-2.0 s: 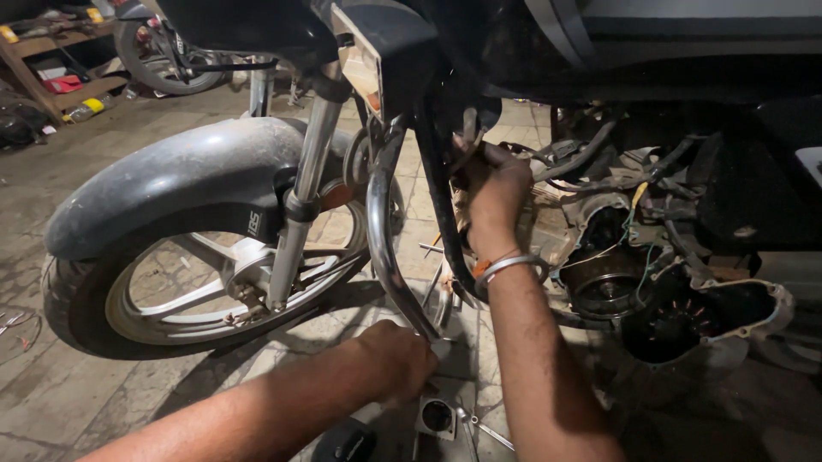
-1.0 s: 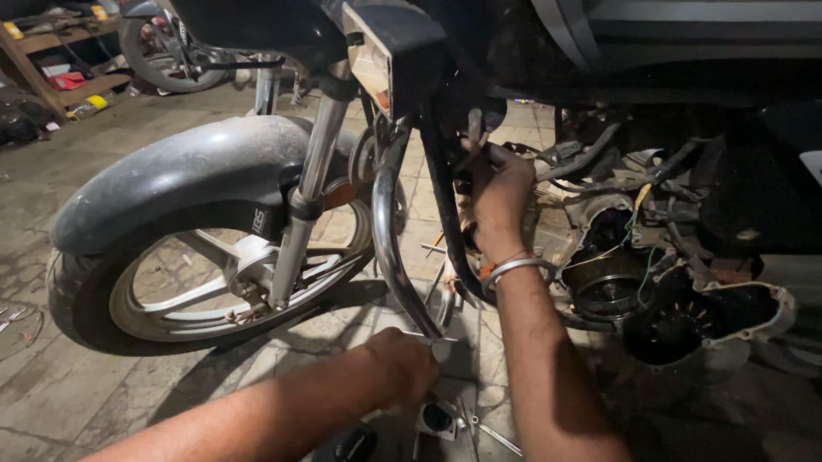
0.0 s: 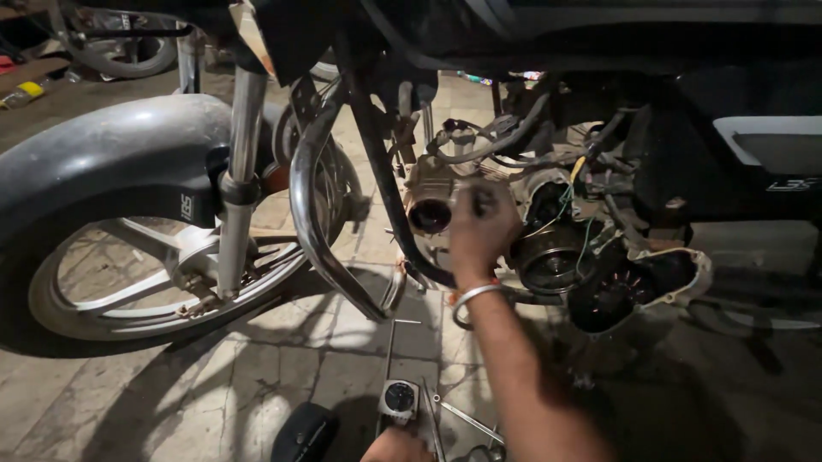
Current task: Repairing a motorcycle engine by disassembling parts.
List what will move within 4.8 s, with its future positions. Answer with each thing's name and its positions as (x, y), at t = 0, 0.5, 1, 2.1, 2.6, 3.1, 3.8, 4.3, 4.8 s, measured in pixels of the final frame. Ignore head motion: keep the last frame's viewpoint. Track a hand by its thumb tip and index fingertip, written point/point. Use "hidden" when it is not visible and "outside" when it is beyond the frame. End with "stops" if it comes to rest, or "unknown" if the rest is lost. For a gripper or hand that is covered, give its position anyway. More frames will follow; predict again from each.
right hand: (462, 183)/(465, 182) (469, 173)/(478, 173) (478, 181)/(486, 186) (501, 185)/(503, 174) (553, 195)/(549, 186) (557, 194)/(553, 186) (558, 198)/(555, 189) (556, 199)/(552, 190) (545, 199)/(544, 190)

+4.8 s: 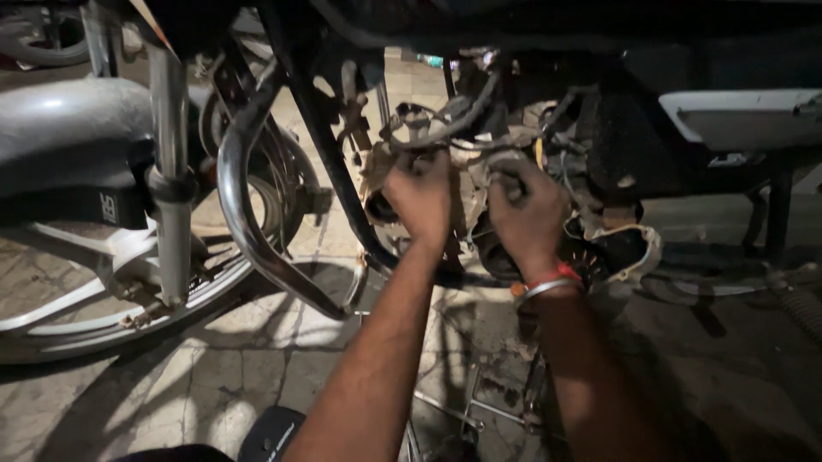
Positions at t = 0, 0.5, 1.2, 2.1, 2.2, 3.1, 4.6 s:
left hand: (439, 153)/(429, 149) (393, 298)/(380, 295) outside outside outside outside (466, 455)/outside
right hand: (494, 172)/(493, 164) (394, 283)/(391, 285) (441, 385)/(445, 382) outside outside outside outside

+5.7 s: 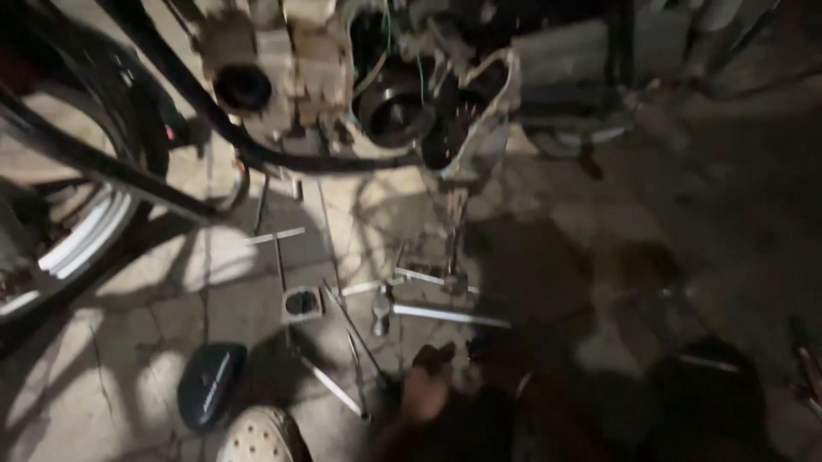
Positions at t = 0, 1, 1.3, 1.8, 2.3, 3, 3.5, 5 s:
engine side cover with stator coil: (469, 115) (469, 115) (469, 115) (469, 115) (469, 115) (469, 115) (514, 100) (536, 100)
bunch of long engine bolts: hidden (418, 251) (408, 155) (419, 109) (451, 97) (473, 104) hidden (489, 135)
left hand: (446, 360)/(447, 367) (373, 228)/(407, 225) (389, 142)/(411, 135) (432, 98)/(443, 105) (469, 101)/(468, 101) (499, 105)/(492, 120) (515, 89)/(502, 101) (447, 129)/(465, 137)
right hand: (466, 355)/(475, 346) (419, 227)/(432, 223) (570, 139)/(560, 158) (600, 128)/(582, 138) (594, 135)/(576, 146) (596, 132)/(580, 141) (587, 131)/(578, 135) (598, 66)/(574, 71)

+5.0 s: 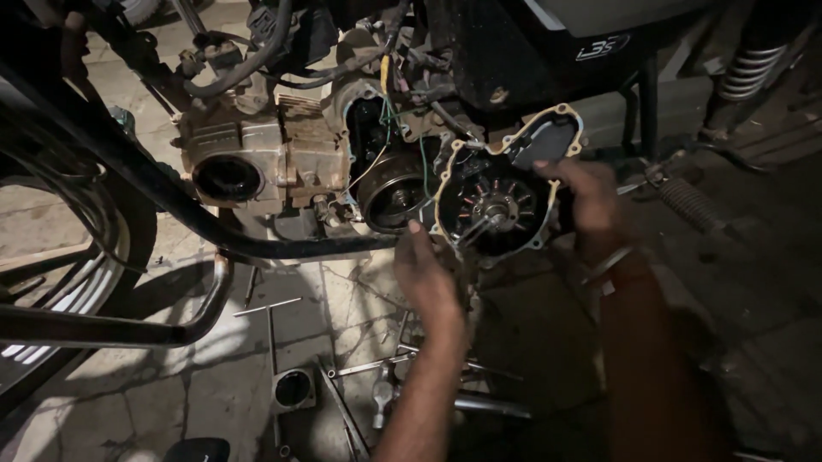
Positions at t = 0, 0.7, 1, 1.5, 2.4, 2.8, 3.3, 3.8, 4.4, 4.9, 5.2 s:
long screwdriver with green-black handle: (352, 426) (352, 426) (352, 426) (352, 426) (372, 452) outside stops
steel ring spanner: outside outside outside outside outside outside outside outside outside (354, 452) (347, 444)
engine side cover with stator coil: (506, 190) (482, 184) stops
left hand: (414, 228)/(436, 232) (398, 230)/(415, 251) (372, 307)/(380, 319) outside (362, 412)/(345, 402) (341, 381)/(330, 372) (302, 418)/(288, 430) (327, 389)/(332, 391) outside (361, 438)/(347, 450) (358, 432)/(346, 441)
right hand: (560, 161)/(539, 164) (582, 172)/(560, 214) (494, 308)/(496, 326) outside (347, 408)/(355, 386) (432, 272)/(443, 256) (560, 196)/(561, 184) (473, 327)/(479, 315) (390, 453)/(394, 436) (392, 436)/(398, 420) (438, 282)/(431, 257)

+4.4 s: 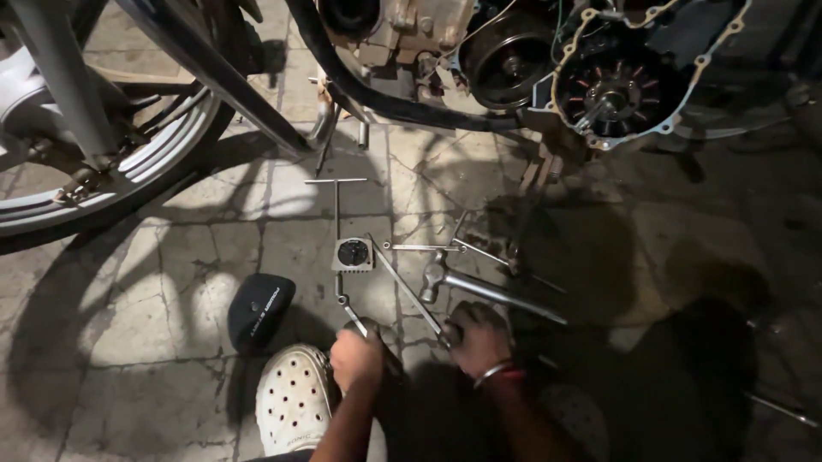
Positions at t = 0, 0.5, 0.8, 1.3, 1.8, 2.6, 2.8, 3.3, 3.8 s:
steel ring spanner: (363, 331) (417, 330) (401, 329) stops
left hand: (373, 329)/(357, 344) (423, 319)/(407, 326) (419, 315)/(406, 320) (419, 312)/(409, 313) (414, 312)/(408, 315) (401, 320)/(394, 321) (365, 305)/(352, 313) (274, 324)/(227, 315) (301, 307)/(266, 286)
right hand: (447, 336)/(452, 324) (450, 325)/(458, 313) (533, 195)/(533, 168) (627, 119)/(610, 100) (605, 140)/(585, 110) (594, 105)/(601, 87) (499, 206)/(506, 201) (427, 358)/(447, 335) (420, 350)/(432, 330)

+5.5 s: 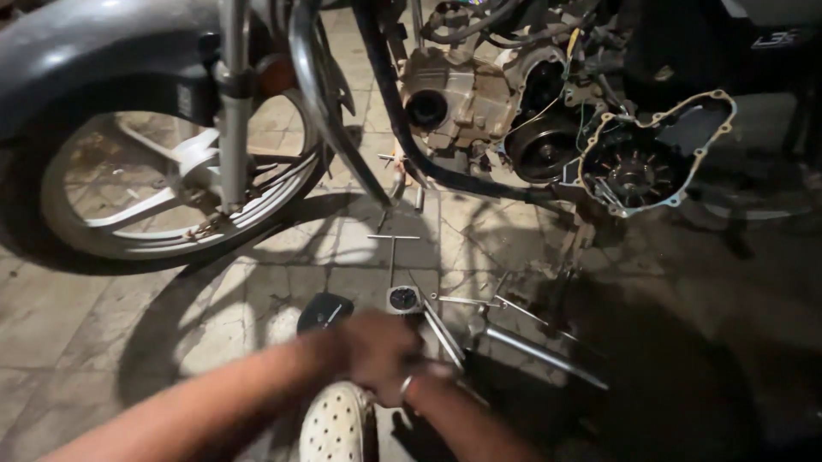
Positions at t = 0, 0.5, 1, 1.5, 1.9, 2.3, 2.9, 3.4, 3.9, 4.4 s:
large T-handle socket wrench: hidden hidden hidden hidden (458, 330) (508, 337) (454, 319) (502, 253) (472, 212) (469, 212)
left hand: (396, 398)/(400, 367) (383, 232)/(377, 233) (396, 232)/(385, 235) (339, 254)/(338, 254) (387, 336)/(383, 322) (365, 327)/(357, 319) (370, 320)/(390, 317) (363, 327)/(341, 330) (453, 115)/(473, 138) (476, 147)/(481, 169)

